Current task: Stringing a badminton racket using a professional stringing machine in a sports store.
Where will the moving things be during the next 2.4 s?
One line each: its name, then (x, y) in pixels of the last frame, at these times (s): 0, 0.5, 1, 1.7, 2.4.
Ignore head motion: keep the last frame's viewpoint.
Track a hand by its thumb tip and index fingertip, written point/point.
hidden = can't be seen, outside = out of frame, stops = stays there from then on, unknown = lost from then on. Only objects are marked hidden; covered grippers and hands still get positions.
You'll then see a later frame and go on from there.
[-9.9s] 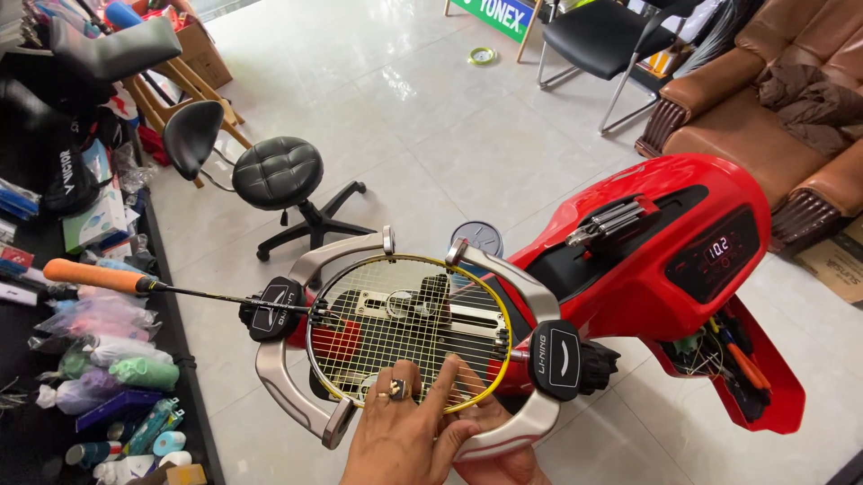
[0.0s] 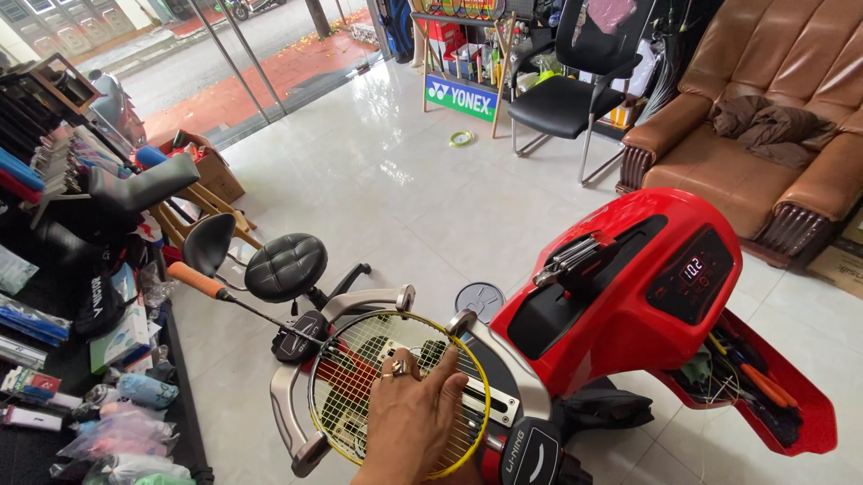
left hand: (460, 375)/(456, 343) (451, 369)/(452, 326) (452, 351)/(448, 354) (457, 347)/(450, 344) (440, 376)/(442, 352)

